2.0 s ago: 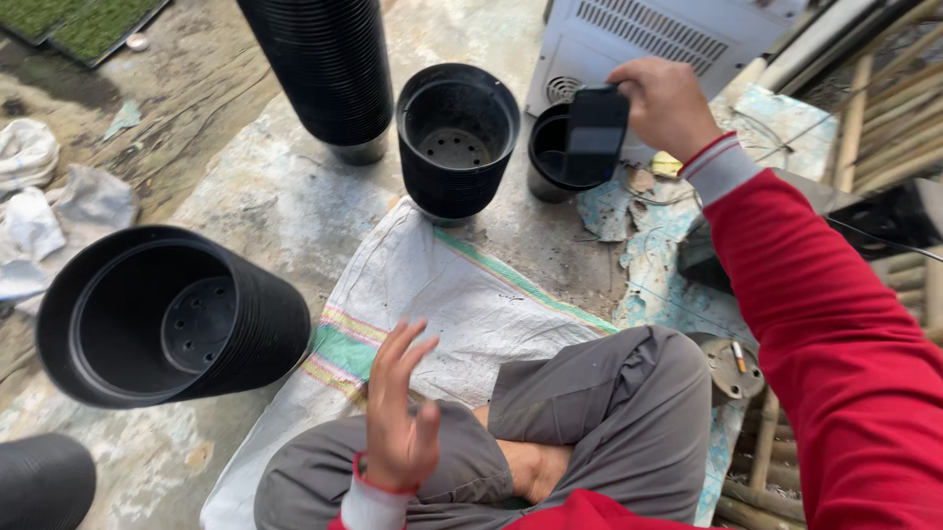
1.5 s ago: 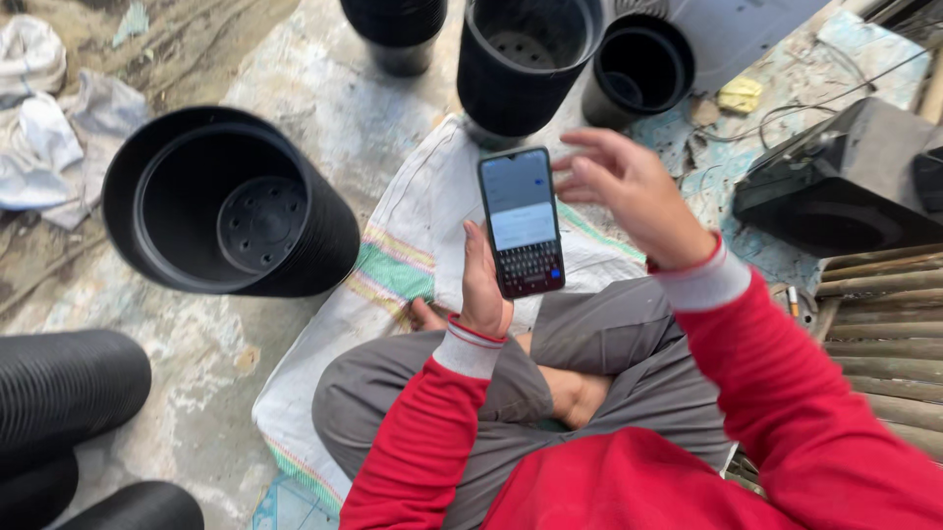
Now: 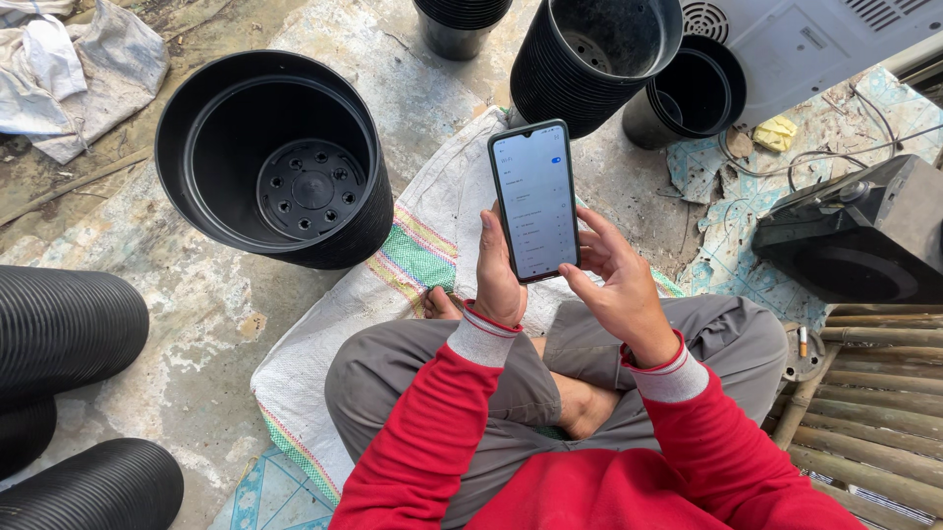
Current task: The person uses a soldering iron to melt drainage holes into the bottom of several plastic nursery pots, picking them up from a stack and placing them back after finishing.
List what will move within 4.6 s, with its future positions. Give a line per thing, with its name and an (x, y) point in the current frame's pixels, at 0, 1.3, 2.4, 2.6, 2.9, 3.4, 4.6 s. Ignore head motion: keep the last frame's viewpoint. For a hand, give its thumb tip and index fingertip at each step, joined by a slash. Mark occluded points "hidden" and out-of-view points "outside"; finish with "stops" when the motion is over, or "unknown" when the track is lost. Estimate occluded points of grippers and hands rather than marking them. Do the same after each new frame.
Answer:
dark green smartphone: (535, 202) (539, 202) (557, 209) (571, 213) (581, 219) (582, 247) (691, 64)
left hand: (480, 213)/(532, 190) (485, 214)/(534, 190) (503, 228)/(549, 195) (511, 237)/(570, 200) (542, 256)/(579, 217) (580, 245)/(545, 200) (566, 274)/(551, 229)
right hand: (561, 270)/(578, 207) (563, 273)/(580, 209) (554, 258)/(596, 192) (541, 265)/(598, 196) (559, 268)/(613, 204) (616, 229)/(576, 221) outside

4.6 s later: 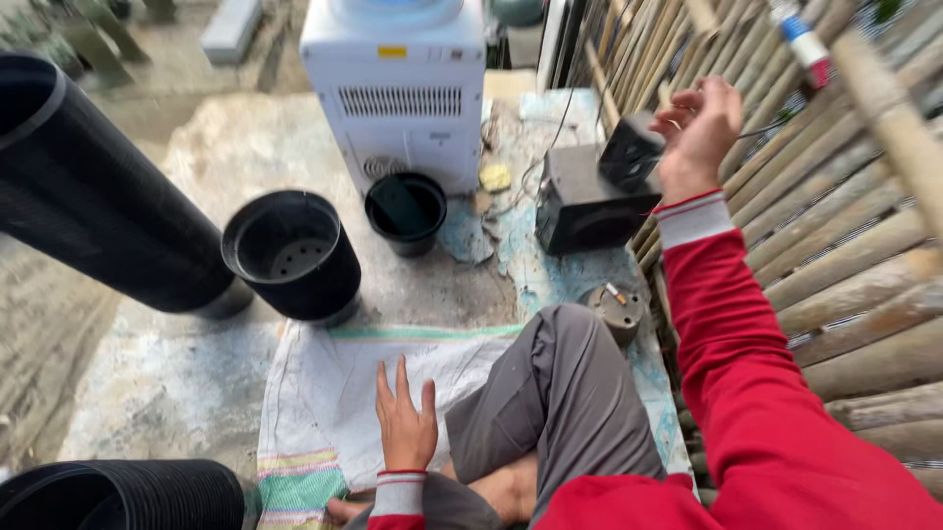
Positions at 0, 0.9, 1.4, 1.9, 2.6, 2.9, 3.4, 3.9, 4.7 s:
white, blue and red soldering iron: (800, 40) hidden hidden hidden (473, 218) (474, 225) (469, 229) (484, 224) (481, 229)
dusty black plastic nursery pot: (284, 244) (284, 244) (284, 244) (284, 244) (284, 244) (291, 206) (292, 205) (256, 172) (297, 211)
left hand: (432, 384)/(401, 358) (487, 483)/(449, 449) (565, 456)/(512, 421) (511, 464)/(479, 465) (368, 275)/(348, 261) (331, 237)/(320, 235) (328, 233)/(318, 242) (307, 201)/(296, 206) (333, 240)/(321, 244)

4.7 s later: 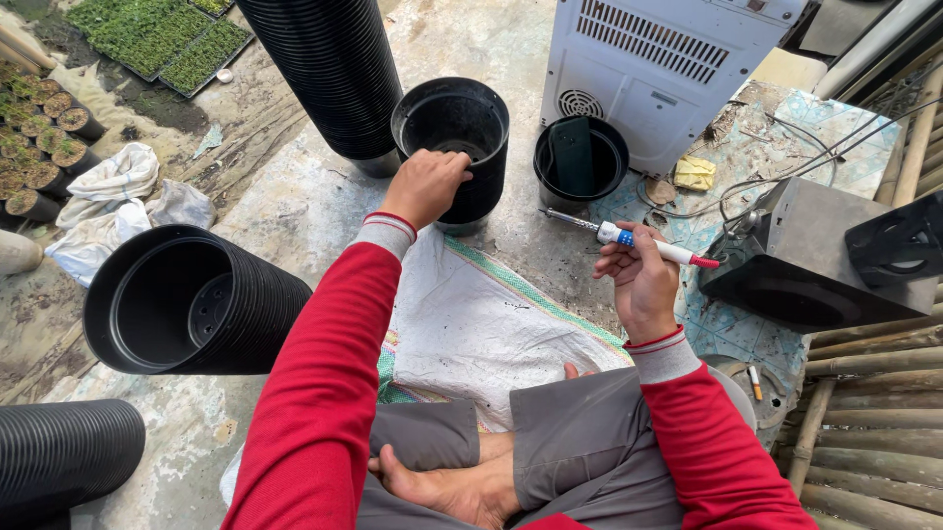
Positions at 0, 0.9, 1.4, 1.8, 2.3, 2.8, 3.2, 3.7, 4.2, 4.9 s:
white, blue and red soldering iron: (631, 238) (581, 271) (547, 266) (559, 311) (554, 320) (550, 320) (548, 321) (536, 318) (529, 317) (533, 325)
dusty black plastic nursery pot: (451, 132) (514, 333) (505, 361) (477, 355) stops
left hand: (472, 176)/(460, 174) (509, 311)/(507, 307) (455, 320)/(458, 336) (460, 311)/(459, 327) (462, 311)/(462, 326) (462, 311)/(460, 328) stops
right hand: (644, 232)/(622, 226) (584, 270)/(578, 244) (547, 255)/(532, 252) (535, 301)/(533, 301) (532, 310)/(533, 312) (529, 310)/(530, 313) (526, 312)/(528, 315) (510, 311)/(514, 315) (504, 310)/(510, 317) (514, 313)/(518, 318)

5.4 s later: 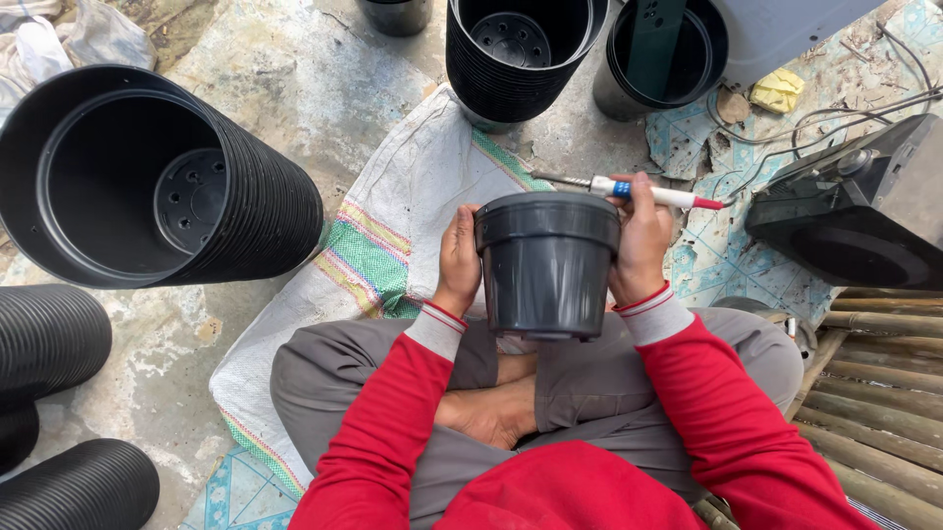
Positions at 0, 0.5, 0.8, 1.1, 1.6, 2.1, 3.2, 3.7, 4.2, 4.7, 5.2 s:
white, blue and red soldering iron: (631, 190) (612, 204) (635, 250) (613, 250) (614, 248) (602, 230) (633, 240) (647, 195) (634, 203) (598, 252) (591, 251)
dusty black plastic nursery pot: (547, 265) (539, 283) (513, 263) (514, 263) (512, 263) (509, 265) (517, 263) (555, 275) (535, 271) (503, 257) (501, 259)
left hand: (458, 205)/(490, 209) (520, 227)/(506, 248) (497, 210)/(484, 233) (497, 210)/(483, 233) (497, 210)/(483, 233) (497, 212)/(483, 234) (489, 213)/(477, 234) (457, 216)/(491, 209) (508, 225)/(496, 251) (482, 205)/(473, 232) (483, 206)/(472, 234)
right hand: (639, 173)/(611, 177) (597, 194)/(593, 187) (613, 233)/(610, 232) (590, 233)/(589, 234) (591, 233)/(589, 234) (575, 218)/(576, 226) (606, 218)/(607, 224) (656, 185)/(629, 185) (622, 194)/(616, 185) (576, 238)/(577, 236) (567, 238)/(569, 237)

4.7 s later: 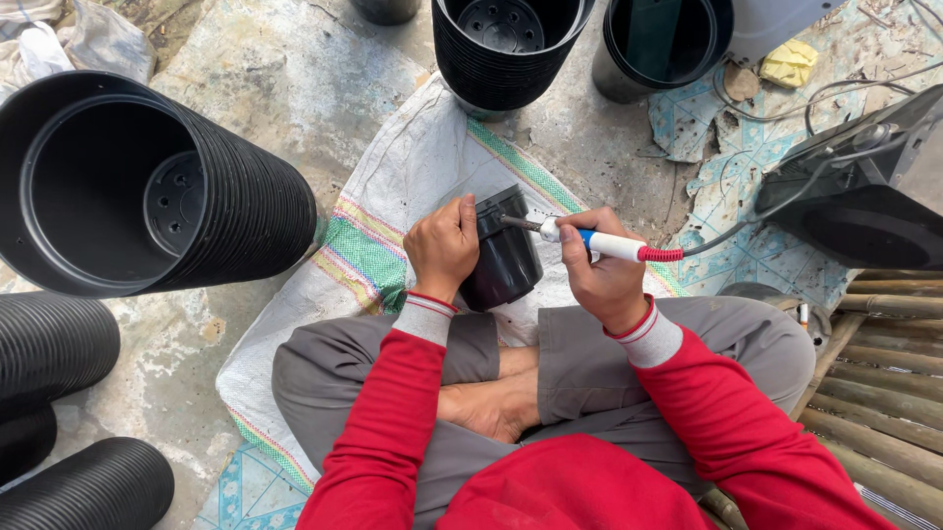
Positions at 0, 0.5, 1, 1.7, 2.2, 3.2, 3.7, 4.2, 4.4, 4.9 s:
white, blue and red soldering iron: (589, 240) (582, 239) (572, 230) (561, 227) (679, 202) (745, 187) (729, 174) (715, 159) (717, 158) (708, 162)
dusty black plastic nursery pot: (495, 249) (494, 250) (493, 250) (493, 249) (489, 247) (73, 197) outside outside outside outside
left hand: (470, 196)/(464, 224) (471, 197)/(463, 226) (472, 198)/(463, 227) (473, 199)/(464, 227) (457, 205)/(450, 230) (180, 252)/(159, 246) (330, 119)/(341, 113) (532, 12)/(514, 4) (518, 46)/(508, 25) (509, 42)/(493, 38)
right hand: (565, 227)/(566, 224) (557, 227)/(559, 226) (538, 221)/(545, 223) (529, 220)/(538, 221) (647, 188)/(642, 192) (735, 166)/(719, 179) (716, 152)/(707, 163) (707, 140)/(691, 147) (706, 139)/(690, 147) (697, 144)/(681, 152)

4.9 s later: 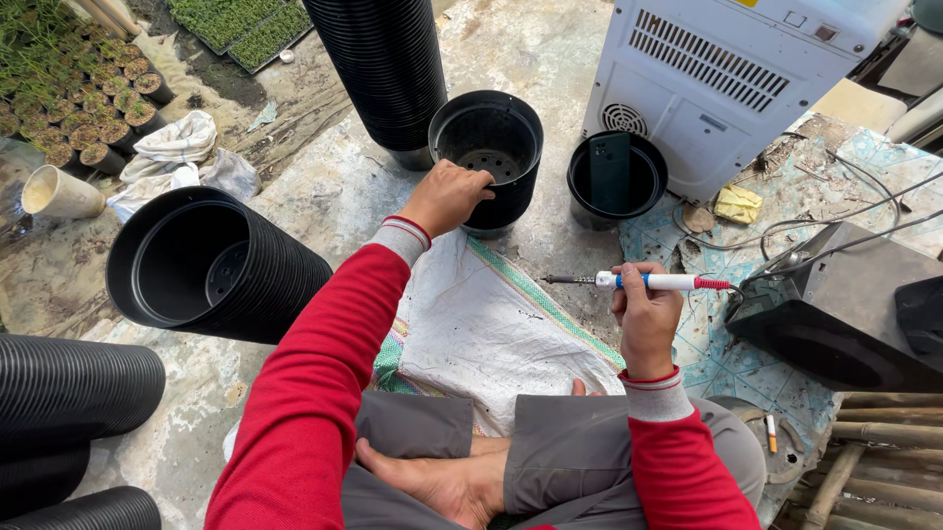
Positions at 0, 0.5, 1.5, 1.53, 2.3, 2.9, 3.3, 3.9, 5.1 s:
white, blue and red soldering iron: (639, 281) (635, 282) (635, 310) (624, 309) (573, 301) (579, 318) (554, 346) (552, 348) (539, 349)
dusty black plastic nursery pot: (486, 146) (488, 136) (516, 344) (505, 352) (505, 387) (479, 366) stops
left hand: (492, 192)/(482, 190) (490, 178)/(484, 176) (484, 325)/(488, 318) (484, 332)/(486, 325) (457, 329)/(457, 352) (457, 321)/(454, 343) stops
right hand: (629, 266)/(618, 272) (627, 266)/(616, 274) (635, 305)/(630, 285) (618, 306)/(614, 286) (560, 294)/(555, 287) (557, 306)/(558, 304) (533, 331)/(534, 333) (529, 333)/(531, 335) (514, 334)/(518, 338)

